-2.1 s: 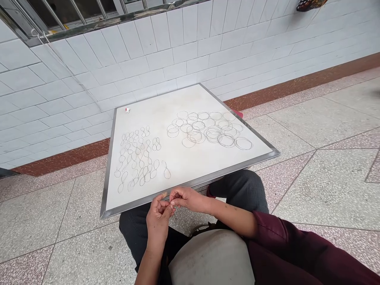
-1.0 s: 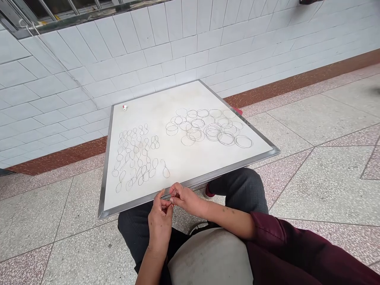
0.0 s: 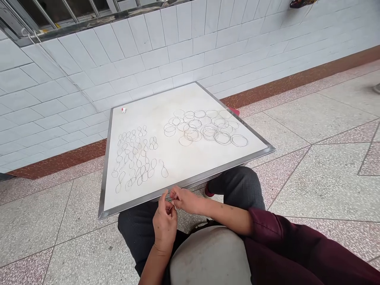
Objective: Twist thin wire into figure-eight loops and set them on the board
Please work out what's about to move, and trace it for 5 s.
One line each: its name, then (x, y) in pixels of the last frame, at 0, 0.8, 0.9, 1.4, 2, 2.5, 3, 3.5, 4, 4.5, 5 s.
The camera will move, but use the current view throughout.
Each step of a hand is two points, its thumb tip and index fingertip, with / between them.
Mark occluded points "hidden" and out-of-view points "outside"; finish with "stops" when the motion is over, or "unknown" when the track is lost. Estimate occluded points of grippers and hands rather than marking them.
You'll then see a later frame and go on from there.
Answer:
right hand: (173, 202)/(172, 198) (168, 194)/(170, 200) (168, 194)/(170, 199) (169, 194)/(167, 196) (168, 189)/(168, 195) (168, 189)/(167, 193) (169, 203)/(164, 192) (169, 202)/(163, 193) (170, 202)/(163, 194) (170, 203)/(162, 192) (173, 202)/(163, 193)

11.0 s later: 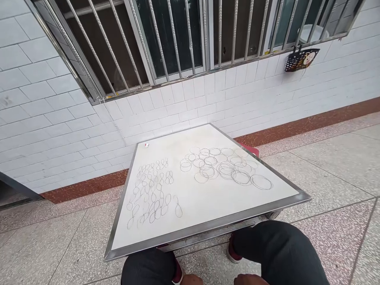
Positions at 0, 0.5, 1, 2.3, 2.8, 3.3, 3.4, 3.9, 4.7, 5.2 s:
thin wire ring: (201, 177) (201, 177) (201, 177) (201, 177) (203, 177) (199, 180) (198, 187) (196, 217) (209, 235) (212, 243)

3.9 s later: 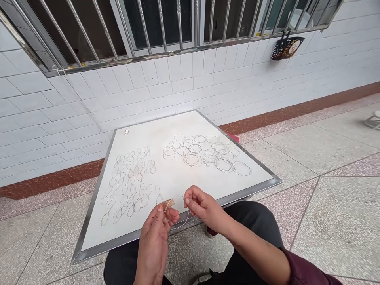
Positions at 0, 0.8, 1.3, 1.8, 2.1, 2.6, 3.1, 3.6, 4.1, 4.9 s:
thin wire ring: (176, 212) (190, 233) (193, 241) (198, 249) (202, 248) (203, 247) (204, 251) (207, 255) (189, 233) (177, 237)
left hand: (162, 207)/(172, 204) (176, 226)/(180, 226) (177, 227)/(174, 213) (181, 231)/(177, 215) (185, 238)/(180, 221) (187, 237)/(183, 221) (189, 238)/(186, 224) (198, 249)/(192, 224) (177, 236)/(164, 212) (167, 234)/(153, 216)
right hand: (184, 201)/(186, 203) (186, 212)/(179, 217) (186, 220)/(179, 223) (186, 231)/(183, 232) (188, 228)/(186, 230) (188, 231)/(186, 233) (190, 240)/(190, 240) (193, 246)/(192, 245) (196, 215)/(189, 223) (189, 235)/(185, 234)

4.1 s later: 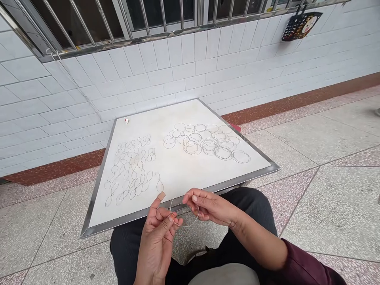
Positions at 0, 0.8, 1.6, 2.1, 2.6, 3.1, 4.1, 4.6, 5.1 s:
thin wire ring: (185, 211) (174, 215) (178, 222) (182, 226) (184, 226) (184, 230) (185, 233) (184, 232) (183, 229)
left hand: (174, 214)/(163, 195) (164, 212)/(152, 198) (179, 219)/(165, 199) (185, 221)/(174, 201) (184, 222)/(176, 206) (185, 227)/(181, 210) (184, 228)/(181, 208) (181, 230)/(178, 205) (180, 227)/(176, 206)
right hand: (192, 197)/(185, 204) (185, 214)/(182, 213) (179, 228)/(169, 215) (183, 233)/(178, 222) (186, 239)/(179, 224) (183, 241)/(182, 232) (184, 242)/(186, 233) (183, 239)/(187, 233) (182, 238)/(182, 227)

